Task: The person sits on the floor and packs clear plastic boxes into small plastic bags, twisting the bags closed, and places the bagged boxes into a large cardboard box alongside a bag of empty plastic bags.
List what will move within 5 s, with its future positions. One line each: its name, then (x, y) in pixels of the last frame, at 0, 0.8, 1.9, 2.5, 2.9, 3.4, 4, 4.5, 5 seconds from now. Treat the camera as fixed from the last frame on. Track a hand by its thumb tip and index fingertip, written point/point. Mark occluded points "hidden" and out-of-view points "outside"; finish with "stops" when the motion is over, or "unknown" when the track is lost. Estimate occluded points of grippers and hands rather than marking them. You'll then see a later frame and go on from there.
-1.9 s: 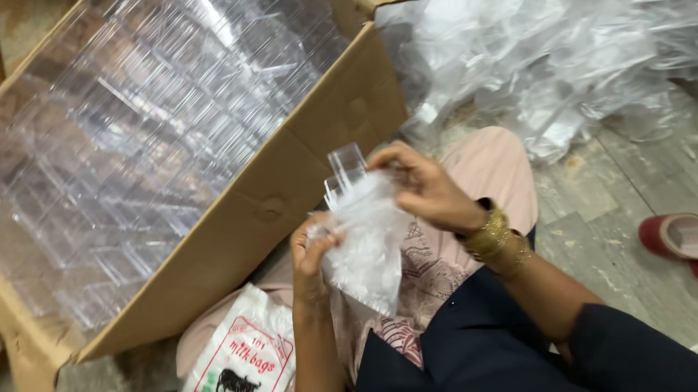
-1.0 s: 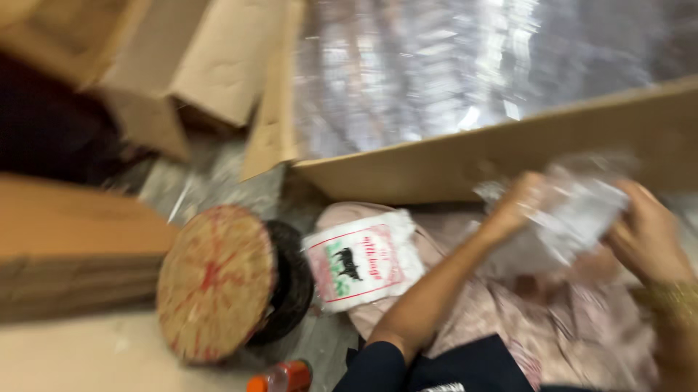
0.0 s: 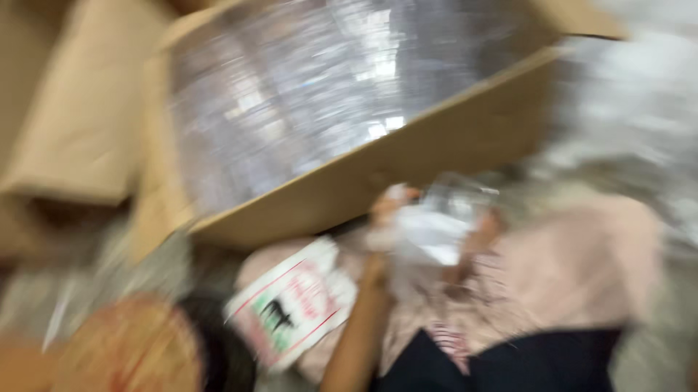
bunch of thin plastic bags: (423, 240) (426, 227) (446, 254) (421, 257) (417, 249) (435, 247) (443, 249) (443, 243) (445, 240)
small clear plastic bag: hidden hidden (476, 226) (447, 220) (430, 222) (521, 201) hidden hidden hidden
clear plastic box: (458, 196) (458, 196) (458, 196) (458, 196) (432, 215) (512, 205) hidden hidden hidden
left hand: (405, 199)/(418, 207) (435, 201)/(425, 206) (445, 222)/(447, 214) (432, 193)/(434, 182) (412, 191)/(412, 207) (427, 199)/(435, 211) (428, 203)/(440, 204) (433, 212)/(437, 208) (435, 210)/(436, 206)

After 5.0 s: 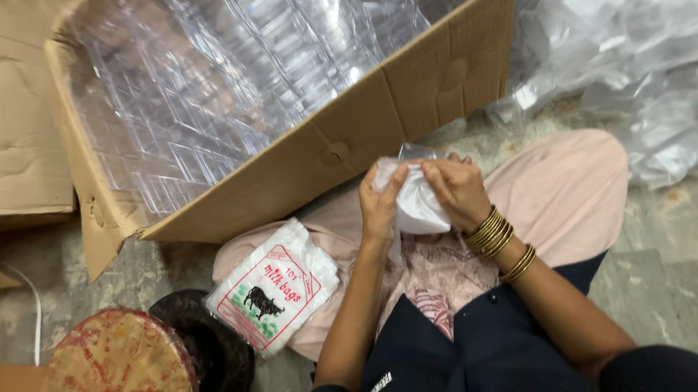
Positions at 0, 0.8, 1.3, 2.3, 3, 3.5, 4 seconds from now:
bunch of thin plastic bags: (417, 201) (418, 203) (420, 205) (421, 207) (354, 201) (396, 205) (383, 207)
small clear plastic bag: hidden hidden hidden hidden (427, 171) (414, 182) (395, 191)
clear plastic box: (417, 155) (417, 155) (417, 155) (417, 155) (417, 155) (418, 173) (401, 187)
left hand: (402, 172)/(403, 167) (401, 172)/(401, 173) (403, 171)/(403, 173) (405, 176)/(406, 178) (411, 175)/(400, 148) (396, 158)/(394, 145) (375, 163)/(385, 161)
right hand: (424, 166)/(416, 161) (421, 179)/(419, 166) (428, 167)/(424, 164) (420, 177)/(425, 177) (453, 163)/(444, 145) (446, 163)/(438, 147) (420, 169)/(414, 160)

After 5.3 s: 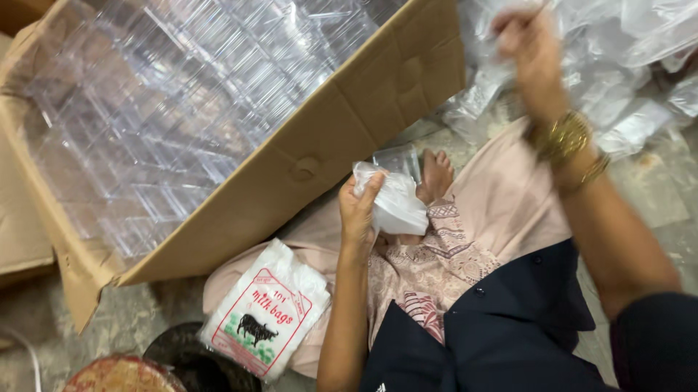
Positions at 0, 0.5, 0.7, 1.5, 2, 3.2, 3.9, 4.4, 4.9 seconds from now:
right hand: (501, 53)/(469, 56) (390, 180)/(390, 176) (398, 175)/(394, 172) (394, 175)/(397, 170) (394, 182)/(400, 183) (397, 181)/(395, 175) (398, 176)/(400, 175) (390, 187)/(401, 189) (400, 177)/(404, 183)

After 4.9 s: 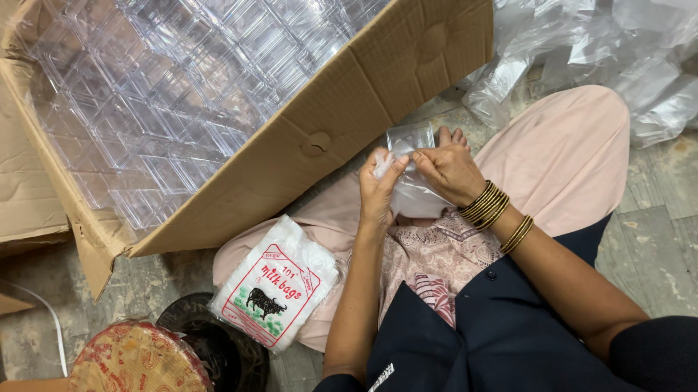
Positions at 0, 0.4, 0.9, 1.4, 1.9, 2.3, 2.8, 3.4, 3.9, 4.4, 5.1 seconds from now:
bunch of thin plastic bags: (412, 192) (416, 190) (414, 192) (414, 189) (414, 191) (415, 191) (403, 198) (359, 198) (378, 205) (406, 202) (359, 196)
small clear plastic bag: hidden hidden hidden hidden hidden hidden (430, 158) (405, 163) (406, 171) (419, 194) hidden
clear plastic box: (410, 139) (410, 139) (410, 139) (410, 139) (410, 139) (410, 139) (410, 139) (410, 139) (401, 172) (425, 191) hidden
left hand: (402, 157)/(398, 158) (401, 160)/(397, 160) (397, 154)/(397, 164) (396, 155)/(395, 159) (405, 157)/(402, 162) (394, 156)/(397, 154) (405, 172)/(405, 168) (390, 154)/(378, 137) (392, 157)/(397, 152) (393, 159)/(398, 163) (321, 156)/(346, 170)
right hand: (417, 157)/(420, 163) (416, 153)/(416, 151) (408, 159)/(418, 166) (409, 160)/(411, 158) (414, 154)/(416, 156) (416, 152)/(417, 152) (454, 143)/(446, 123) (429, 147)/(413, 123) (429, 152)/(418, 143) (427, 155)/(419, 152) unknown

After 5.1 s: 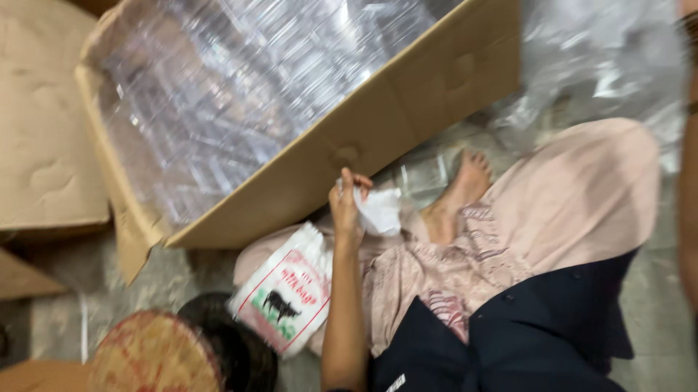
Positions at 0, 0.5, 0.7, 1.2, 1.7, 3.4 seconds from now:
bunch of thin plastic bags: (378, 210) (349, 227) (346, 231) (349, 230) (351, 227) (357, 232)
bagged clear box: (692, 148) (692, 148) (692, 148) outside hidden hidden
left hand: (345, 169)/(367, 185) (320, 185)/(333, 194) (321, 188)/(334, 204) (329, 189)/(338, 203) (333, 187)/(341, 200) (345, 187)/(356, 196)

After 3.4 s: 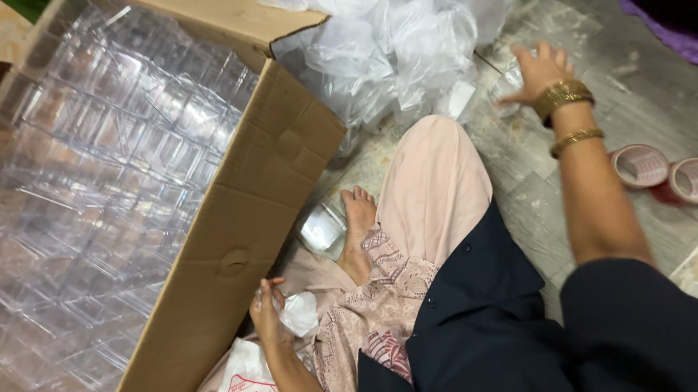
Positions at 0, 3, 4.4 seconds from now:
bunch of thin plastic bags: (298, 314) (84, 367) (53, 340)
stack of clear plastic boxes: hidden (204, 160) (262, 251)
left hand: (265, 280)/(281, 281) (104, 266)/(92, 270) (155, 246)/(102, 235)
right hand: (497, 97)/(508, 44) (234, 211)/(214, 174) (267, 235)/(240, 200)

